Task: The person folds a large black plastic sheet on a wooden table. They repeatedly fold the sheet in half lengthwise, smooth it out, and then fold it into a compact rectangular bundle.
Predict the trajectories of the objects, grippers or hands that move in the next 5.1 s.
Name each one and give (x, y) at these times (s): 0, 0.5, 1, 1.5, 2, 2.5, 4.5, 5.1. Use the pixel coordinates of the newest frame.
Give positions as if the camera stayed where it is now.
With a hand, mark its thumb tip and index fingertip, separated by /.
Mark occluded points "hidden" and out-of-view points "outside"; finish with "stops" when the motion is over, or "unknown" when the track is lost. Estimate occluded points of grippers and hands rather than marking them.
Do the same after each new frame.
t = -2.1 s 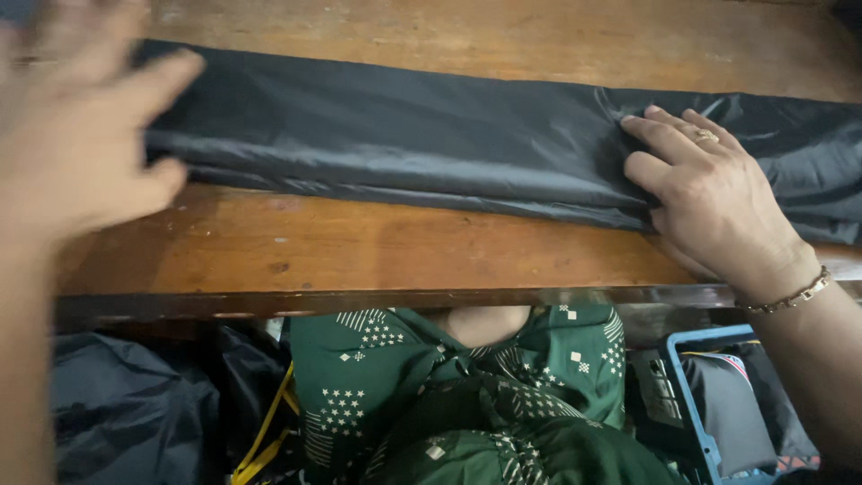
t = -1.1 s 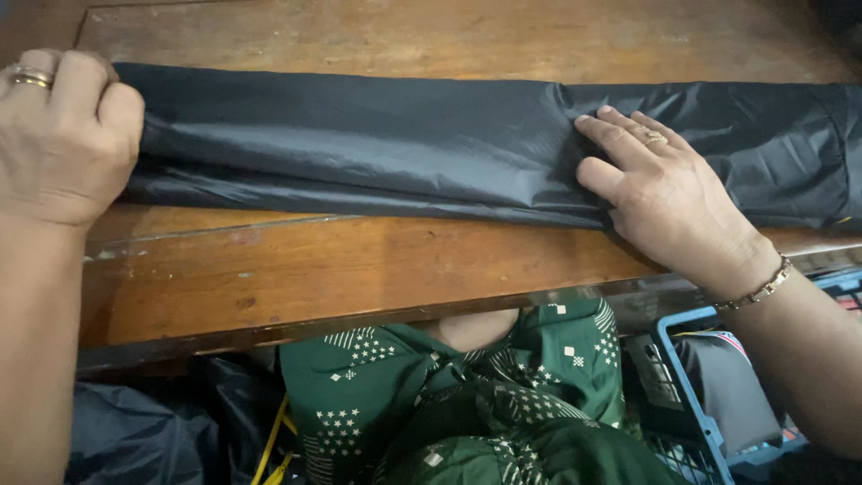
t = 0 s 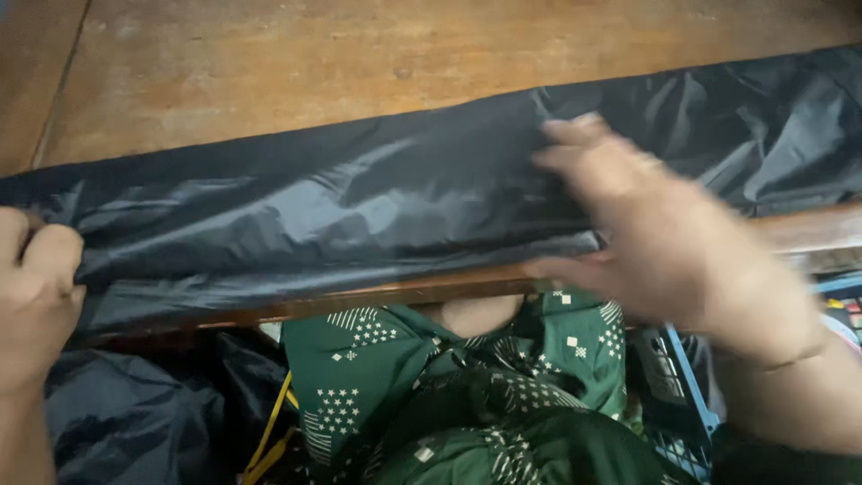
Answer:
black plastic sheet: (431, 191) (377, 200) (376, 194) (365, 196) (365, 197) (372, 201) (493, 183) (510, 191)
right hand: (549, 282)/(545, 185) (525, 201)/(511, 212) (504, 208)/(495, 213) (507, 207)/(503, 219) (518, 243)/(497, 204) (345, 239)/(374, 133) (766, 152)/(807, 124) outside

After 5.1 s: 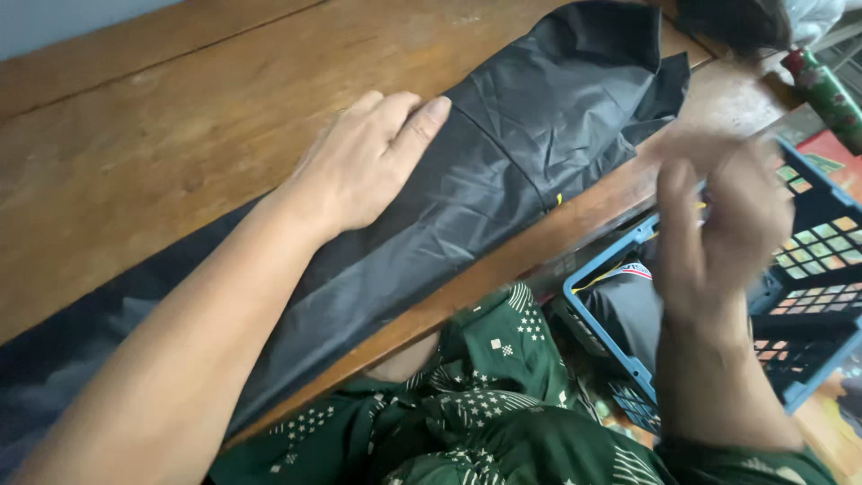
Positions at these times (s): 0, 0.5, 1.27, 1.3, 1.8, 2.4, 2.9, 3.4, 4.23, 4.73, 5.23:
black plastic sheet: (317, 290) (308, 273) (294, 275) (294, 275) (294, 276) (275, 268) (192, 253) (197, 252) (206, 263) (208, 272) (209, 270)
left hand: (439, 112)/(399, 164) (444, 136)/(412, 88) (367, 181)/(328, 139) (372, 182)/(325, 134) (322, 130)/(320, 135) (315, 125)/(302, 119) (327, 194)/(314, 85) (359, 202)/(322, 80) (327, 176)/(314, 112) (354, 183)/(310, 100) (378, 193)/(321, 112)
right hand: (687, 161)/(652, 165) (433, 302)/(464, 282) (463, 209)/(457, 159) (463, 207)/(458, 159) (438, 173)/(442, 155) (398, 162)/(391, 118) (376, 125)/(405, 103) (370, 128)/(385, 76) (426, 81)/(415, 61) (431, 58)/(427, 42) (429, 55)/(442, 54)

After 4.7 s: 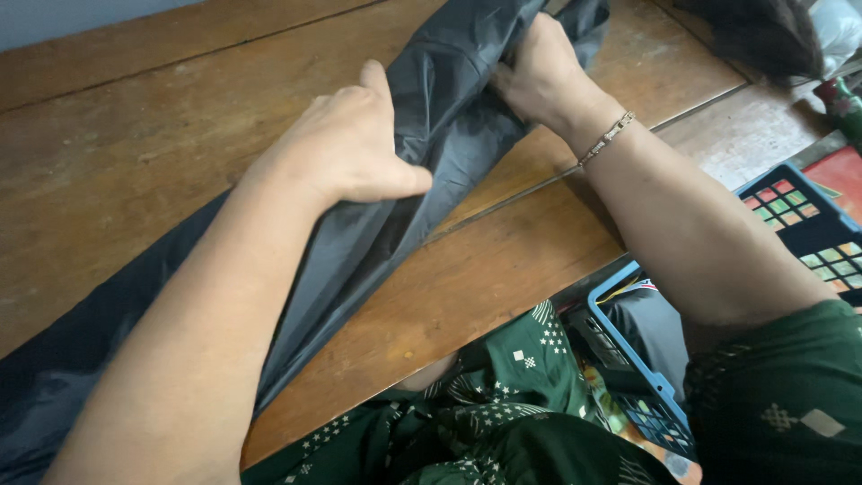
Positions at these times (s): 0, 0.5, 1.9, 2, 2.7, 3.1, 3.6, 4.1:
black plastic sheet: (256, 269) (256, 268) (254, 248) (260, 252) (256, 262) (275, 285) (276, 306) (303, 307)
left hand: (420, 185)/(375, 101) (434, 197)/(380, 113) (433, 162)/(432, 102) (445, 167)/(449, 103) (492, 207)/(522, 144) (558, 229)/(546, 202) (477, 230)/(386, 162) (116, 333)/(67, 312)
right hand: (487, 67)/(484, 52) (486, 64)/(500, 64) (462, 198)/(476, 150) (466, 206)/(471, 133) unknown

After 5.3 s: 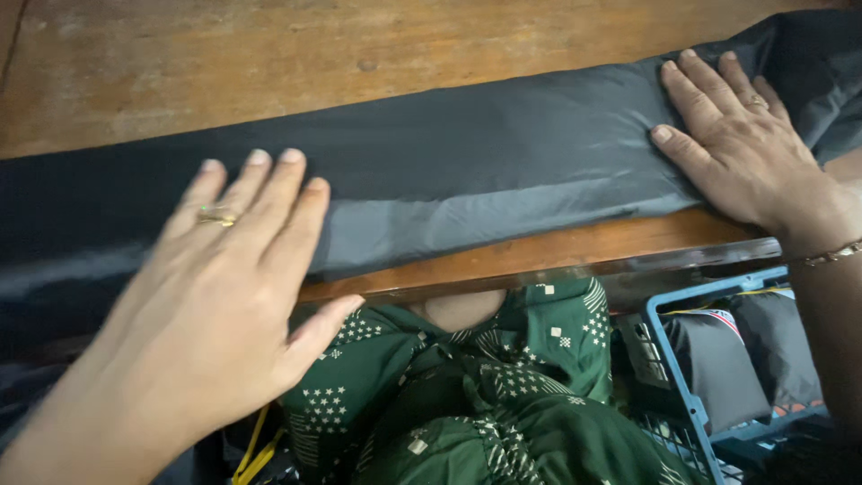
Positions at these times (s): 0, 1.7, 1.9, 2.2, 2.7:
black plastic sheet: (377, 186) (371, 159) (374, 158) (399, 158) (410, 154)

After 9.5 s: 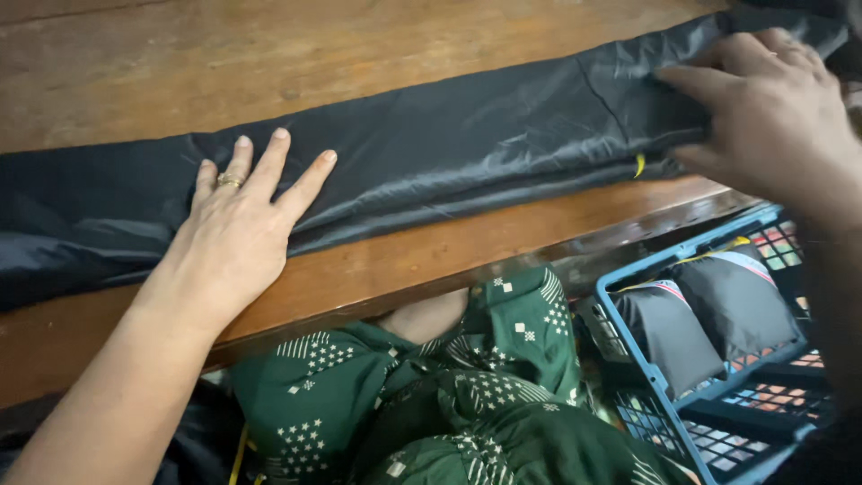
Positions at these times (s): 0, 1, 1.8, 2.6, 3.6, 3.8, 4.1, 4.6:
left hand: (251, 233)/(329, 163) (257, 231)/(326, 167) (257, 233)/(330, 173) (268, 246)/(326, 175) stops
right hand: (665, 171)/(661, 81) (667, 156)/(655, 171) (664, 175)/(657, 137) (726, 138)/(718, 170) (797, 111)/(787, 122) (776, 141)/(766, 164) (755, 178)/(754, 184) (559, 207)/(541, 139)

